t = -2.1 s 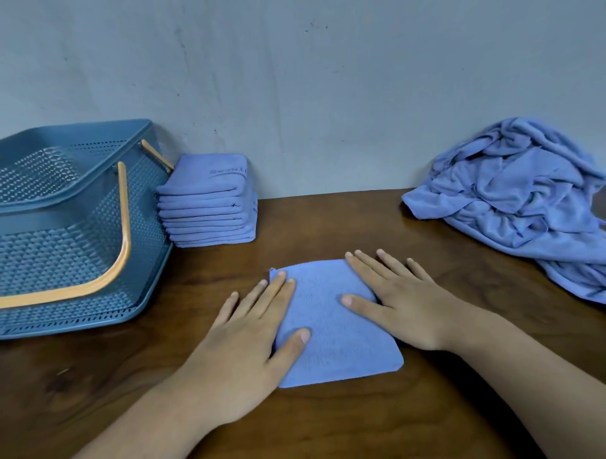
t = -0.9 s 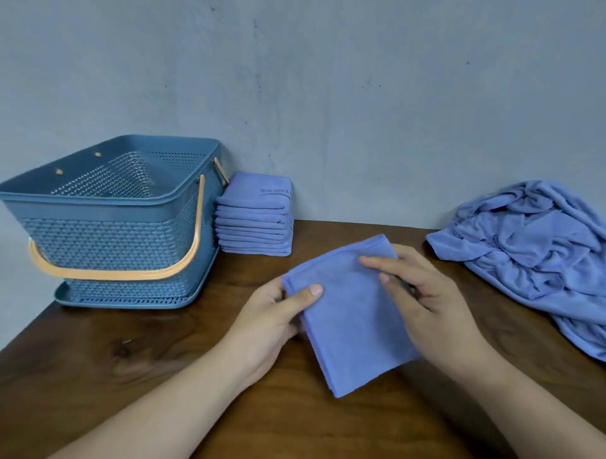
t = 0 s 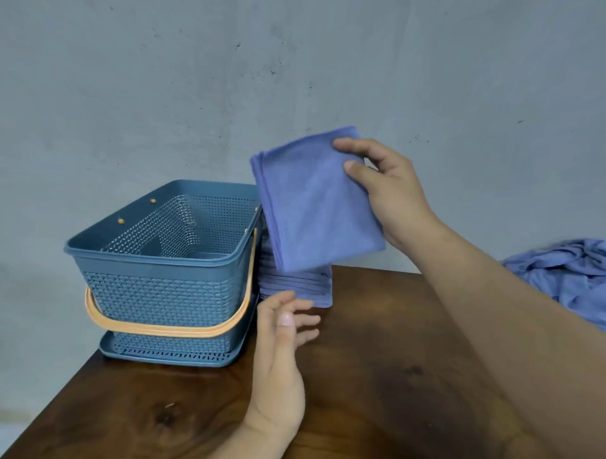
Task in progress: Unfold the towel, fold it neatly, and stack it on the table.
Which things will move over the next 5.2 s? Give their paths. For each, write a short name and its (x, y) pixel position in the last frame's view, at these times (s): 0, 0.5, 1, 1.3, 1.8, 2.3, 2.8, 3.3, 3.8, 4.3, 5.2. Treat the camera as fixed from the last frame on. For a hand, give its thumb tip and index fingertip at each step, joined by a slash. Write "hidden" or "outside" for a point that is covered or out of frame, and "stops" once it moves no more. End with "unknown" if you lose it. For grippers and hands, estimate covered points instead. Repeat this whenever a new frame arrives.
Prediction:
folded blue towel: (317, 201) (295, 230) stops
blue microfiber towel: hidden hidden hidden hidden hidden (542, 318) (532, 320) (535, 367) (528, 366) (514, 375) (449, 424)
left hand: (287, 310)/(295, 294) (319, 321)/(322, 304) (328, 326)/(324, 309) (351, 350)/(350, 328) (404, 391)/(413, 389) (527, 334)/(510, 296) (465, 326)/(462, 334) (414, 363)/(407, 378) (501, 424)/(501, 363) (483, 438)/(511, 420) (389, 342)/(393, 321)
right hand: (348, 169)/(336, 151) (313, 231)/(316, 214) (330, 229)/(331, 216) (425, 308)/(417, 292) (554, 377)/(555, 345) (570, 365)/(591, 339) (574, 367)/(588, 345) (571, 368)/(582, 344) (519, 387)/(512, 386) (541, 375)/(529, 382) (530, 408)/(535, 399)

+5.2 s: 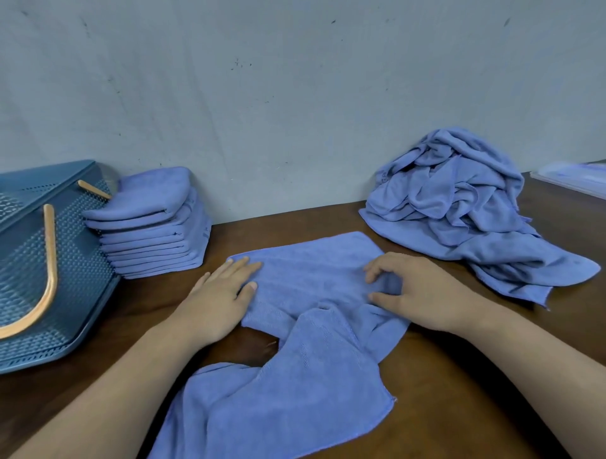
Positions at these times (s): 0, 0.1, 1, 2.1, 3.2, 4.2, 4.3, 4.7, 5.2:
blue microfiber towel: (303, 336) (302, 338) (288, 318) (299, 319) (301, 333) (301, 349) (306, 349) (302, 316) (300, 316)
left hand: (253, 281)/(261, 261) (250, 279)/(256, 260) (256, 277)/(259, 278) (270, 296)/(242, 318) (247, 333)/(246, 300) (281, 425)/(275, 426) (270, 404)/(254, 414) (236, 313)/(244, 305) (248, 387)/(268, 361)
right hand: (370, 298)/(372, 288) (370, 302)/(358, 281) (337, 277)/(332, 271) (323, 303)/(316, 284) (350, 307)/(335, 274) (376, 365)/(383, 369) (374, 341)/(393, 352) (361, 244)/(350, 287) (370, 298)/(355, 290)

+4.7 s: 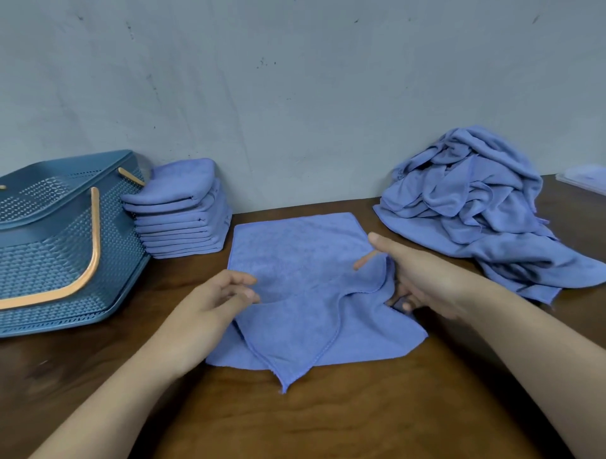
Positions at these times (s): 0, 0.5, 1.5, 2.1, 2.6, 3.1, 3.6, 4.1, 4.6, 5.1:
blue microfiber towel: (311, 298) (309, 298) (311, 318) (311, 308) (316, 334) (316, 320) (321, 347) (325, 343) (321, 342) (321, 338)
left hand: (251, 292)/(258, 285) (258, 357)/(277, 335) (241, 302)/(248, 275) (242, 285)/(248, 256) (241, 294)/(256, 292) (255, 299)/(261, 279) (256, 292)/(259, 281) (283, 286)/(279, 258) (240, 279)/(238, 280) (241, 258)/(244, 240)
right hand: (369, 235)/(357, 275) (375, 286)/(362, 278) (374, 282)/(373, 281) (368, 268)/(360, 254) (380, 282)/(371, 277) (366, 275)/(357, 255) (368, 270)/(365, 261) (357, 280)/(350, 252) (377, 264)/(379, 262) (371, 251)/(365, 239)

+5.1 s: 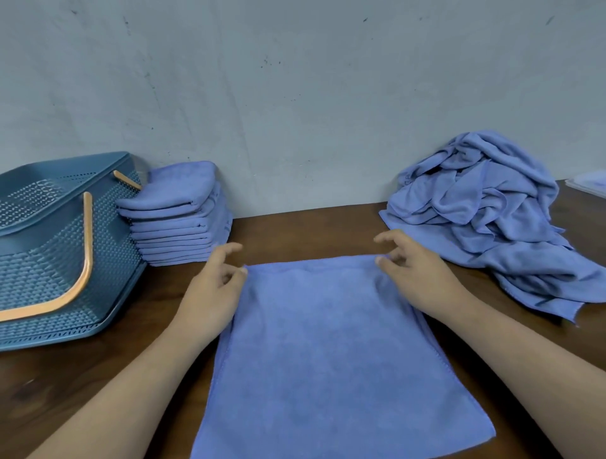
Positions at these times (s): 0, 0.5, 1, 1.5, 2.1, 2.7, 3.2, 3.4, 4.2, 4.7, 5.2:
blue microfiber towel: (329, 355) (326, 349) (325, 343) stops
left hand: (244, 268)/(247, 249) (234, 276)/(250, 270) (248, 274)/(250, 256) (248, 278)/(248, 256) (291, 298)/(286, 266) (288, 291)/(276, 261) (271, 286)/(260, 260) (280, 300)/(281, 274) (319, 385)/(310, 323) (304, 316)/(290, 292) (300, 284)/(284, 260)
right hand: (381, 260)/(374, 247) (384, 265)/(370, 267) (383, 268)/(370, 253) (387, 268)/(378, 246) (343, 319)/(342, 272) (364, 278)/(366, 254) (353, 297)/(355, 258) (307, 325)/(300, 287) (338, 399)/(335, 332) (355, 323)/(351, 283) (360, 280)/(358, 255)

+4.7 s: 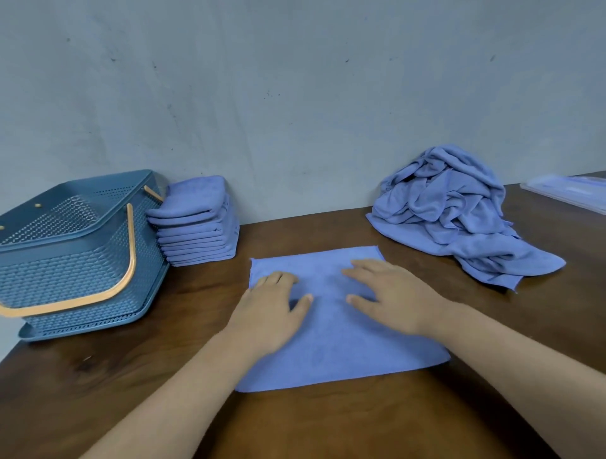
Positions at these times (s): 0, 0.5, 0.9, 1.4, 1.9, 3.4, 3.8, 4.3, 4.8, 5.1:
blue microfiber towel: (331, 319) (331, 319) (331, 319) (326, 305) (326, 303) (327, 299) (326, 297) (323, 295) (325, 301) (331, 298)
left hand: (309, 294)/(296, 279) (303, 273)/(288, 255) (355, 374)/(332, 357) (346, 362)/(331, 364) (356, 361)/(337, 348) (249, 291)/(258, 293) (257, 282)/(263, 266) (263, 282)/(255, 256) (263, 296)/(263, 278) (304, 287)/(302, 267)
right hand: (349, 297)/(345, 269) (351, 267)/(349, 249) (349, 330)/(337, 321) (354, 347)/(353, 348) (372, 350)/(360, 345) (389, 267)/(375, 267) (384, 274)/(371, 258) (378, 267)/(373, 243) (393, 281)/(377, 261) (339, 293)/(333, 268)

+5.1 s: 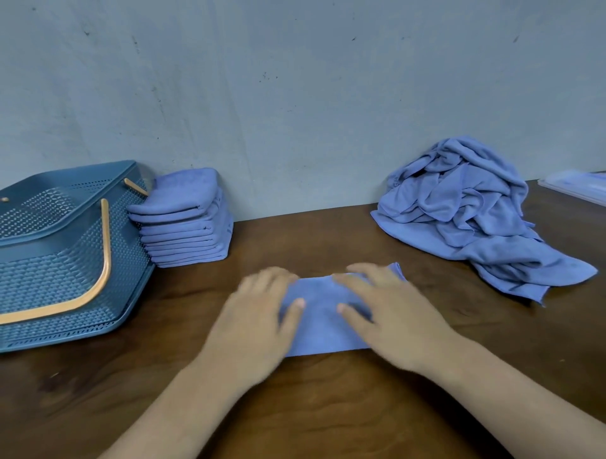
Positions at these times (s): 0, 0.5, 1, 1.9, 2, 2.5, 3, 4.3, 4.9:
blue microfiber towel: (323, 313) (323, 313) (323, 313) (340, 304) (341, 306) (352, 309) (340, 316) (266, 324) (264, 324)
left hand: (300, 297)/(299, 273) (302, 320)/(291, 279) (365, 317)/(363, 278) (367, 317)/(358, 271) (367, 317)/(359, 271) (365, 317)/(355, 276) (282, 326)/(283, 286) (244, 306)/(256, 289) (251, 284)/(248, 268)
right hand: (341, 305)/(334, 275) (361, 314)/(364, 270) (371, 305)/(366, 271) (394, 287)/(384, 274) (384, 286)/(375, 271) (393, 289)/(384, 262) (390, 292)/(384, 262) (289, 292)/(274, 255) (316, 298)/(303, 291)

